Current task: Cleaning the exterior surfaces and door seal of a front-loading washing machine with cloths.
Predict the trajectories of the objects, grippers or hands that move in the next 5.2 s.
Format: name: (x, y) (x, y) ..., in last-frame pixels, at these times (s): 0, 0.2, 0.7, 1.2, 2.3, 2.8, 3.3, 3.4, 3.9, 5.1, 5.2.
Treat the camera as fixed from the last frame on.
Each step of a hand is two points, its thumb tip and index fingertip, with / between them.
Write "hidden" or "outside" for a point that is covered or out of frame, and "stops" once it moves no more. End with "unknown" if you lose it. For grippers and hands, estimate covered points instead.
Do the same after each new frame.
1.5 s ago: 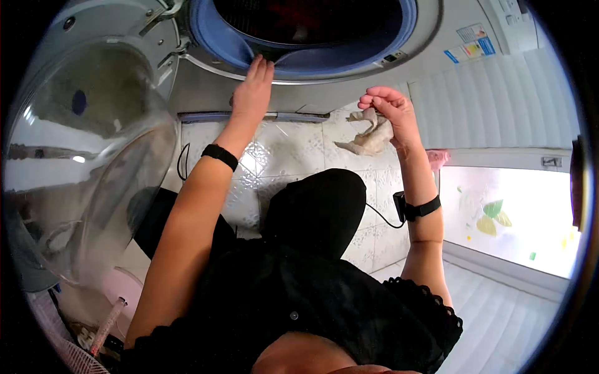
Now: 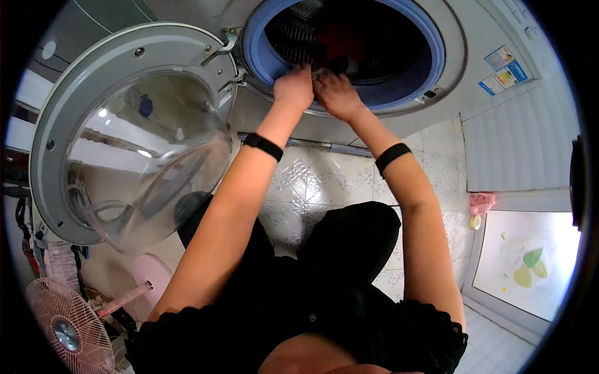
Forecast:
beige cloth: (323, 74) (333, 69) (280, 62) (277, 63) hidden (357, 100) (373, 115) (336, 69) (284, 71) (343, 12) (345, 12)
mauve cloth: hidden (301, 124) (272, 117) (277, 117) (289, 113) (271, 117) (272, 122) (271, 122) (266, 123) hidden hidden
left hand: (302, 85)/(304, 68) (299, 85)/(296, 77) (304, 99)/(303, 90) (309, 102)/(307, 96) (306, 102)/(309, 89) (302, 100)/(305, 87) (302, 103)/(305, 88) (302, 104)/(305, 88) (301, 109)/(303, 90) (305, 106)/(307, 88) (306, 105)/(308, 88)
right hand: (318, 89)/(316, 79) (318, 84)/(321, 82) (287, 44)/(285, 39) (272, 52)/(266, 38) (405, 65)/(404, 55) (373, 114)/(368, 107) (388, 113)/(381, 104) (349, 64)/(344, 53) (272, 60)/(270, 58) outside outside

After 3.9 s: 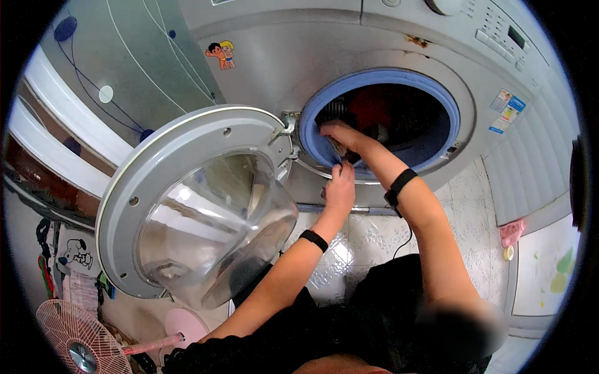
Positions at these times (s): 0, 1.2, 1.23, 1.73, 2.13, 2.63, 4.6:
beige cloth: (338, 145) (390, 91) (391, 91) (383, 91) (387, 88) (404, 98) (421, 78)
mauve cloth: (324, 194) hidden hidden (384, 143) (383, 123) (392, 135) (414, 124)
left hand: (355, 180)/(356, 162) (358, 177)/(360, 161) (359, 176)/(360, 160) (371, 98)/(368, 84) (360, 72)/(361, 64) (367, 78)/(365, 73) (372, 75)/(374, 73)
right hand: (328, 135)/(325, 133) (415, 71)/(412, 58) (417, 71)/(413, 59) (405, 85)/(406, 61) (402, 80)/(405, 63) (411, 89)/(411, 69) (402, 77)/(394, 71)

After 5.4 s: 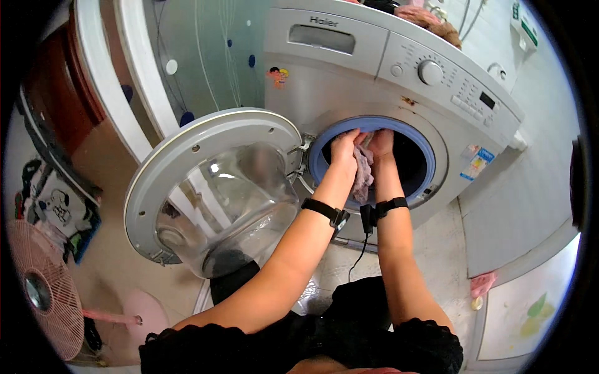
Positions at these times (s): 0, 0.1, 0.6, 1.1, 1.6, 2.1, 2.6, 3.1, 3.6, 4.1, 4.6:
beige cloth: (368, 139) (378, 140) (371, 134) (384, 140) (389, 139) (397, 139) (403, 143) (406, 158) (415, 155) (436, 167) (445, 163)
mauve cloth: (362, 172) (367, 170) (362, 160) (356, 166) (360, 160) (379, 159) (381, 163) (385, 165) (398, 175) (397, 177) (406, 175)
left hand: (363, 123)/(361, 119) (363, 124)/(361, 121) (354, 115)/(358, 111) (342, 122)/(347, 120) (350, 120)/(352, 119) (380, 118)/(382, 115) (379, 120)/(379, 118) (386, 120)/(386, 118) (419, 131)/(416, 121) (417, 131)/(410, 118) (423, 131)/(416, 115)
right hand: (388, 111)/(373, 107) (398, 113)/(383, 106) (381, 114)/(382, 110) (408, 119)/(404, 110) (422, 118)/(413, 107) (411, 118)/(405, 111) (431, 131)/(421, 117) (419, 139)/(414, 133) (417, 140)/(412, 136) (407, 155)/(408, 143) (423, 152)/(423, 143)

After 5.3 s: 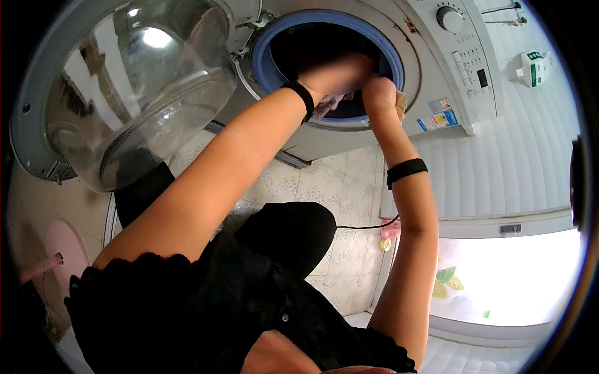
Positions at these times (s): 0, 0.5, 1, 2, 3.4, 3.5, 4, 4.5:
beige cloth: (401, 106) (410, 105) (390, 68) hidden hidden (326, 95) (330, 99) (338, 106)
mauve cloth: (331, 102) (348, 124) (343, 125) (332, 128) (256, 128) (251, 132) (249, 138) (264, 145)
left hand: (374, 74)/(381, 70) (381, 97)/(381, 92) (375, 100)/(373, 100) (374, 105)/(368, 109) (287, 114)/(294, 101) (281, 121)/(289, 105) (277, 128)/(290, 107) (276, 116)/(291, 101)
right hand: (371, 89)/(370, 90) (375, 89)/(375, 90) (356, 60)/(355, 59) (362, 79)/(362, 73) (335, 103)/(336, 94) (331, 102)/(331, 94) (286, 84)/(282, 85) (352, 104)/(349, 86)

